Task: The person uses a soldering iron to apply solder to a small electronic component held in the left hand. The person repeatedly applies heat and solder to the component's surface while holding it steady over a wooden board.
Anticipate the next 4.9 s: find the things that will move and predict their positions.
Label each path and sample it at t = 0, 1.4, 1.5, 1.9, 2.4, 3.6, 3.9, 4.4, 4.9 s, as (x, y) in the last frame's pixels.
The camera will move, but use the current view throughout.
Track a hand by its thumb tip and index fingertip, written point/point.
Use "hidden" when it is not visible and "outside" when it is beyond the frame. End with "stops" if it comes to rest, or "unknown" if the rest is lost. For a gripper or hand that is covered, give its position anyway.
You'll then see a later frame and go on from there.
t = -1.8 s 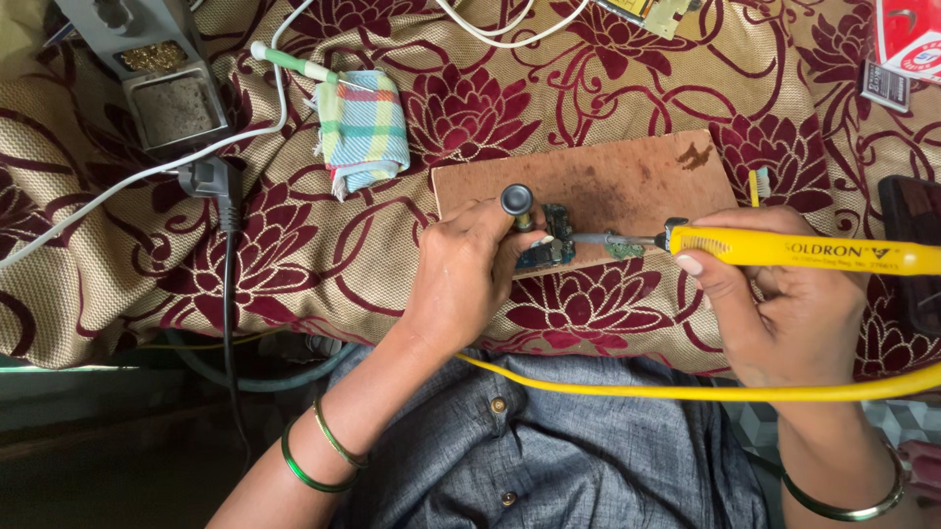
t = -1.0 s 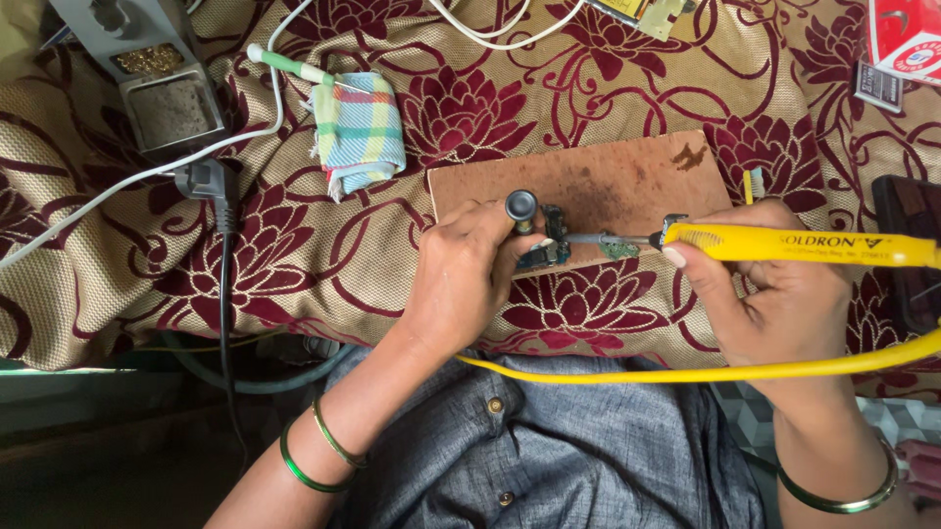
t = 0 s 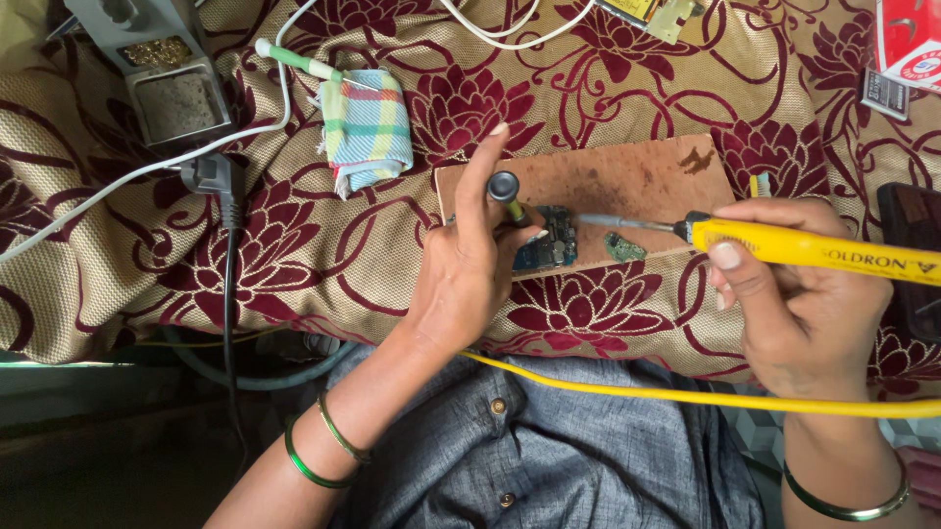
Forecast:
yellow soldering iron: (776, 244) (746, 246) (746, 246) (740, 247) (739, 248) (734, 256) (740, 265) (744, 263) (735, 263)
green screwdriver with black cap: (513, 206) (519, 209) (519, 208) (525, 210) (509, 202) (515, 204) (497, 189) (492, 189) (499, 199)
left hand: (521, 228)/(484, 134) (530, 226)/(518, 154) (530, 226)/(518, 157) (535, 227)/(527, 161) (523, 214)/(476, 149) (528, 220)/(488, 170) (510, 212)/(470, 149) (506, 208)/(459, 159) (514, 214)/(475, 176)
right hand: (721, 241)/(733, 214) (683, 243)/(689, 218) (685, 246)/(694, 218) (677, 247)/(686, 221) (676, 247)/(678, 231) (667, 251)/(684, 228) (677, 259)/(689, 238) (686, 255)/(689, 242) (673, 254)/(681, 240)

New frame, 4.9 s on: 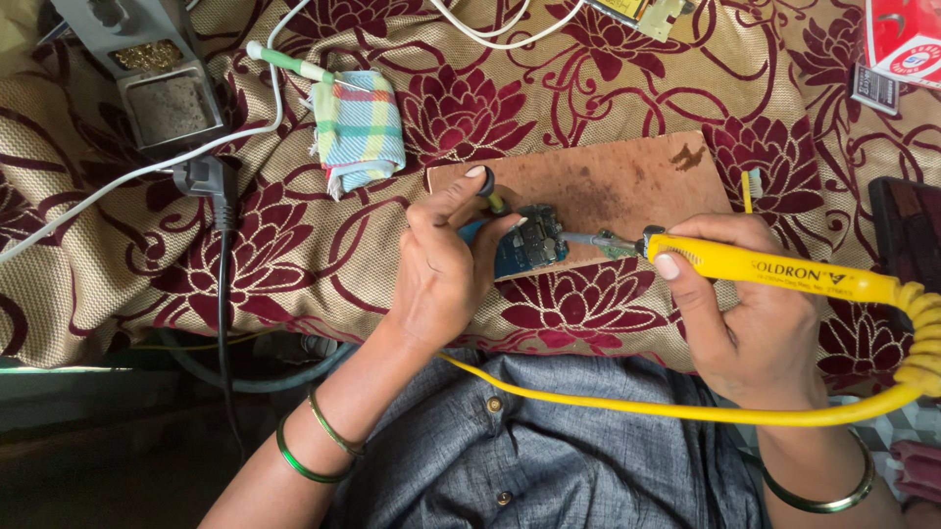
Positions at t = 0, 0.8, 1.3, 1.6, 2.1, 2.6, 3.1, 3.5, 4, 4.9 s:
yellow soldering iron: (728, 262) (773, 242) (758, 247) (754, 249) (750, 251) (750, 252) (751, 249) (749, 249) stops
green screwdriver with black cap: (493, 198) (508, 198) (511, 198) (511, 201) (514, 204) stops
left hand: (508, 214)/(468, 176) (521, 224)/(481, 172) (521, 227)/(484, 176) (523, 226)/(485, 177) (525, 227)/(486, 189) (526, 226)/(495, 191) (526, 227)/(497, 189) (526, 226)/(495, 191) (525, 227)/(493, 193) (526, 229)/(504, 187)
right hand: (666, 253)/(674, 239) (713, 237)/(722, 231) (690, 243)/(697, 233) (688, 252)/(691, 239) (681, 256)/(689, 241) (689, 254)/(697, 240) (690, 245)/(697, 229) (676, 247)/(691, 245) (683, 261)/(689, 242) (682, 260)/(688, 245)

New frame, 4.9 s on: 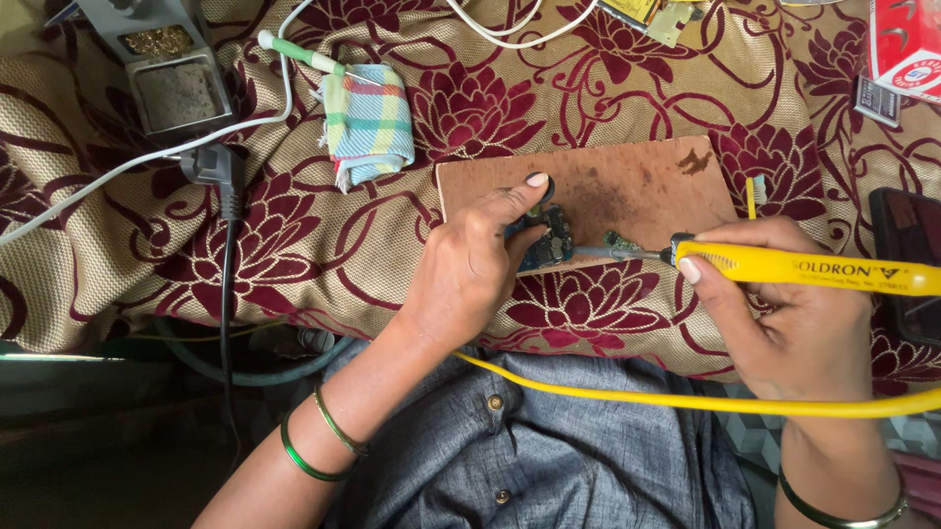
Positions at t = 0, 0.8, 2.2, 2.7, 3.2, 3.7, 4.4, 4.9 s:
yellow soldering iron: (765, 264) (768, 251) (765, 268) (767, 266) (760, 275) (768, 259) (751, 279) (738, 274)
green screwdriver with black cap: (538, 206) (550, 205) (554, 207) (552, 208) (551, 208) (549, 210) (515, 230) (478, 261)
left hand: (541, 230)/(524, 187) (543, 231)/(533, 194) (541, 235)/(536, 191) (544, 235)/(535, 193) (544, 234)/(535, 196) (542, 234)/(533, 196) (522, 249)/(495, 210) (492, 283)/(460, 242)
right hand: (697, 267)/(704, 251) (695, 251)/(709, 246) (700, 264)/(705, 248) (694, 259)/(701, 253) (695, 274)/(698, 253) (689, 259)/(696, 256) (686, 273)/(694, 256) (677, 270)/(685, 254)

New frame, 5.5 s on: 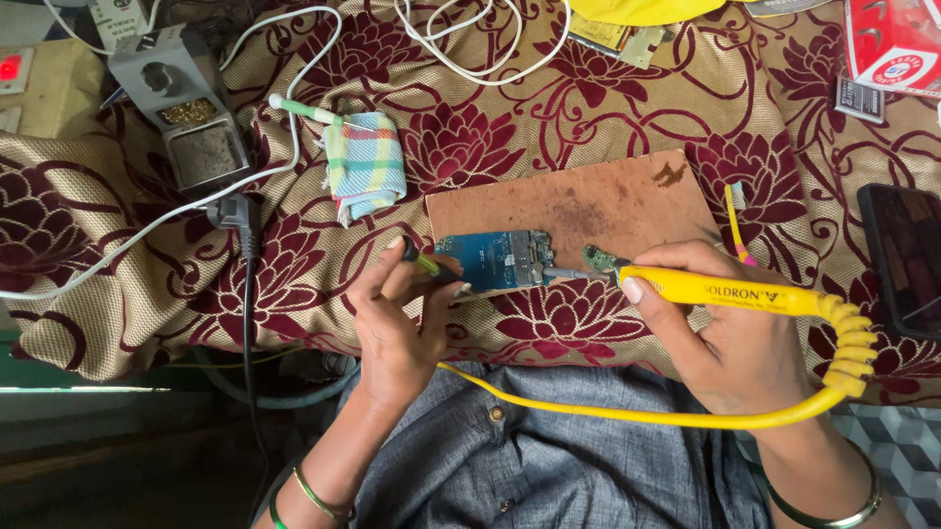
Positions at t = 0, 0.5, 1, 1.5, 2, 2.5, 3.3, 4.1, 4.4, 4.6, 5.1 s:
yellow soldering iron: (691, 288) (690, 278) (689, 279) (687, 281) (683, 279) (676, 290) (682, 269) (655, 206) (619, 173) (619, 180) (679, 283)
blue circuit board: (494, 260) (496, 258) (498, 252) (497, 254) (495, 254) (485, 246) (479, 246) (484, 239) (491, 241) (494, 240) (516, 251)
green screwdriver with black cap: (426, 263) (424, 263) (415, 260) (411, 258) (418, 256) (421, 254) (412, 260) (428, 258) (435, 257) (445, 242) (485, 215)
left hand: (449, 281)/(393, 242) (444, 284)/(391, 246) (437, 283)/(382, 247) (426, 273)/(376, 246) (433, 273)/(389, 237) (435, 269)/(395, 240) (430, 276)/(383, 246) (442, 278)/(403, 247) (445, 278)/(406, 250) (460, 260)/(415, 220) (495, 233)/(457, 200)
right hand: (634, 287)/(642, 271) (634, 279)/(641, 261) (634, 278)/(645, 260) (633, 280)/(641, 261) (628, 278)/(637, 259) (624, 284)/(635, 264) (630, 267)/(634, 250) (605, 215)/(611, 211) (580, 194)/(598, 186) (584, 199)/(598, 191) (634, 276)/(644, 259)

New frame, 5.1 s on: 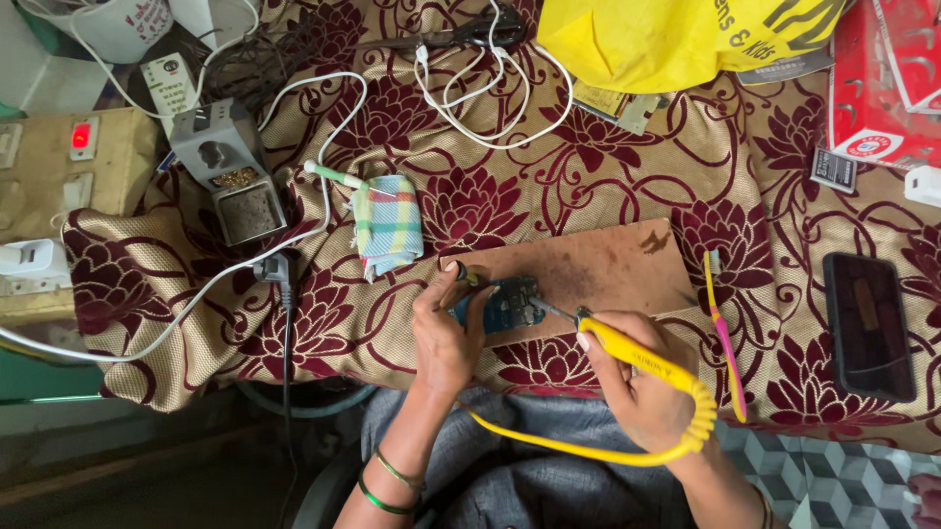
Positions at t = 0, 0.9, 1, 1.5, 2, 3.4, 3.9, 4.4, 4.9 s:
yellow soldering iron: (620, 345) (650, 354) (651, 353) (622, 320) (616, 290) (632, 334) (722, 362) (763, 307) (751, 307)
blue circuit board: (497, 307) (497, 309) (496, 309) (489, 307) (488, 313) (473, 311) stops
green screwdriver with black cap: (472, 278) (490, 286) (490, 287) (495, 284) (495, 281) (501, 292) stops
left hand: (481, 288)/(448, 271) (499, 295)/(469, 278) (499, 296)/(469, 279) (506, 296)/(472, 279) (507, 298)/(478, 269) (501, 305)/(495, 273) (492, 306)/(495, 272) (500, 304)/(489, 281) (506, 303)/(489, 278)
right hand: (586, 338)/(595, 324) (616, 345)/(620, 327) (616, 342)/(623, 323) (586, 317)/(596, 303) (578, 306)/(583, 296) (594, 328)/(603, 322) (698, 346)/(713, 332) (737, 288)/(748, 284) (727, 290)/(737, 282)

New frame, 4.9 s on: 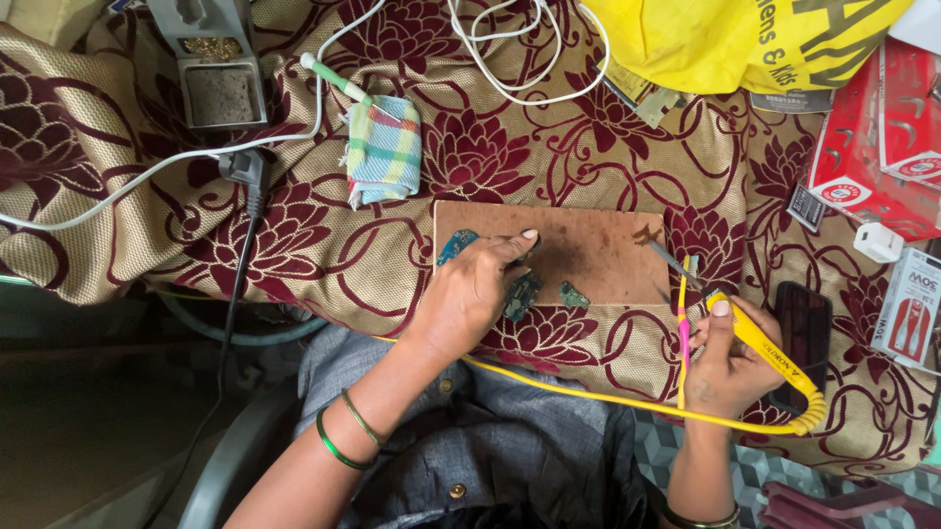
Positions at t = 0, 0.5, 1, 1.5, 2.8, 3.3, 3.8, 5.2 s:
yellow soldering iron: (740, 325) (747, 311) (770, 341) (679, 368) (643, 301) (631, 299) (645, 314) (634, 366)
blue circuit board: (491, 273) (493, 275) (491, 274) (487, 273) (474, 280) stops
right hand: (723, 305)/(731, 299) (733, 292)/(733, 291) (768, 324)/(755, 322) (658, 353)/(662, 338) (609, 310)/(612, 294) (600, 308)/(596, 285) (607, 312)/(612, 304) (602, 349)/(614, 339)

